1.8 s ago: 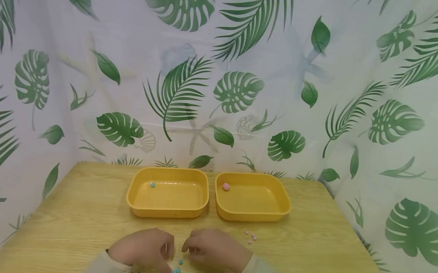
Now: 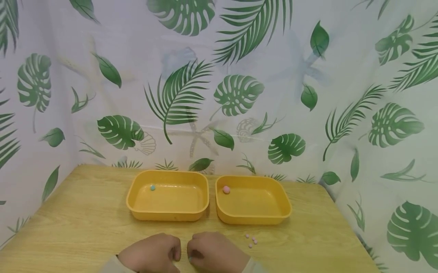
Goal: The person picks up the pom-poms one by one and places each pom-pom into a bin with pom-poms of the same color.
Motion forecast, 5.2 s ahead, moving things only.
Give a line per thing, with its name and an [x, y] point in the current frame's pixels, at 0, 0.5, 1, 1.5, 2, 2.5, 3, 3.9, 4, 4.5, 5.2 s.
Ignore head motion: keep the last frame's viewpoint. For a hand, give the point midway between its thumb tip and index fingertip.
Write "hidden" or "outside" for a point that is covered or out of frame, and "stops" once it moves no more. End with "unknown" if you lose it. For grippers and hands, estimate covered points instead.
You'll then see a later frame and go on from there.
small blue pom-pom: hidden [203, 233] [205, 223] [208, 219] [212, 213] [216, 209] hidden hidden hidden hidden hidden
left hand: [187, 257] [193, 223] [192, 213] [191, 208] [185, 201] [180, 196] [175, 193] [166, 187] [166, 186] [164, 184] [161, 186]
right hand: [200, 249] [210, 226] [213, 216] [215, 212] [219, 207] [223, 203] [224, 201] [220, 192] [220, 191] [218, 188] [214, 184]

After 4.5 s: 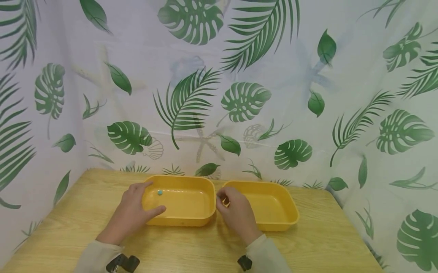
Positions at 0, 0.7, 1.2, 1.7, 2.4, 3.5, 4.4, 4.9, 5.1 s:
right hand: [225, 193] [220, 189] [215, 187] [211, 187] [205, 197] [203, 200] [227, 197] [234, 203] [234, 205]

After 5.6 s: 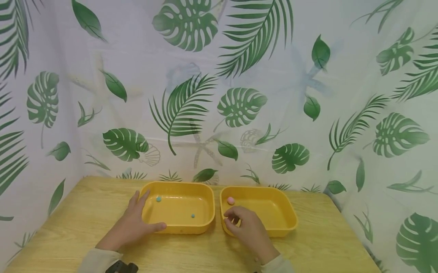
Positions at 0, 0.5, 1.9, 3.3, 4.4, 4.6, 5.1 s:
small blue pom-pom: hidden hidden hidden hidden [200, 241] [202, 237] [208, 230]
right hand: [231, 212] [230, 214] [200, 267] [200, 263] [207, 233] [209, 229] [214, 223]

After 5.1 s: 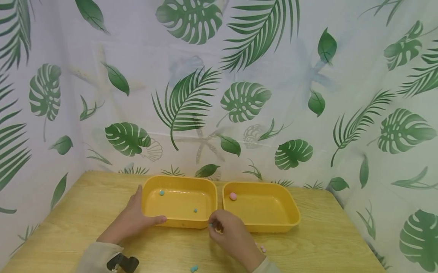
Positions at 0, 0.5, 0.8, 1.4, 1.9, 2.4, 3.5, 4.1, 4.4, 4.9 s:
small blue pom-pom: [211, 225] [214, 221] [215, 220] [216, 219] [217, 217] hidden hidden hidden hidden hidden
right hand: [217, 219] [221, 215] [221, 214] [223, 213] [224, 211] [226, 210] [234, 198] [229, 189] [223, 185] [219, 183]

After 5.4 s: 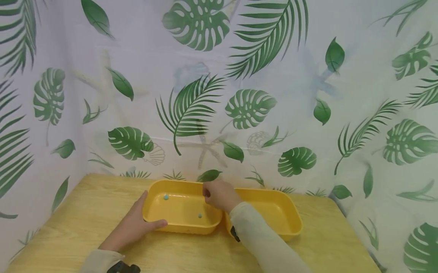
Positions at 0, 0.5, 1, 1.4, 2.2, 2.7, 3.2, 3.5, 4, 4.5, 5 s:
right hand: [214, 193] [211, 196] [211, 199] [212, 199] [220, 194] [237, 205] [241, 211] [241, 213] [240, 214] stops

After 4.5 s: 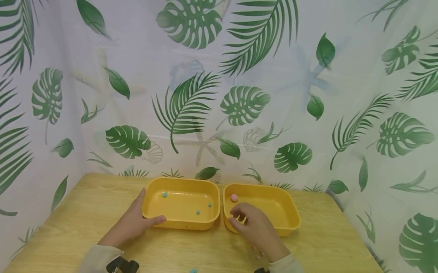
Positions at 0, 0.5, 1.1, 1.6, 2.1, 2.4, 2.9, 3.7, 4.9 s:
small blue pom-pom: [195, 271] [195, 271] [195, 271] [195, 271] [195, 269] [193, 267] [197, 261] [201, 249] [207, 236]
right hand: [236, 210] [235, 211] [228, 217] [210, 245] [201, 261] [203, 257] [205, 254] [209, 242] [214, 228]

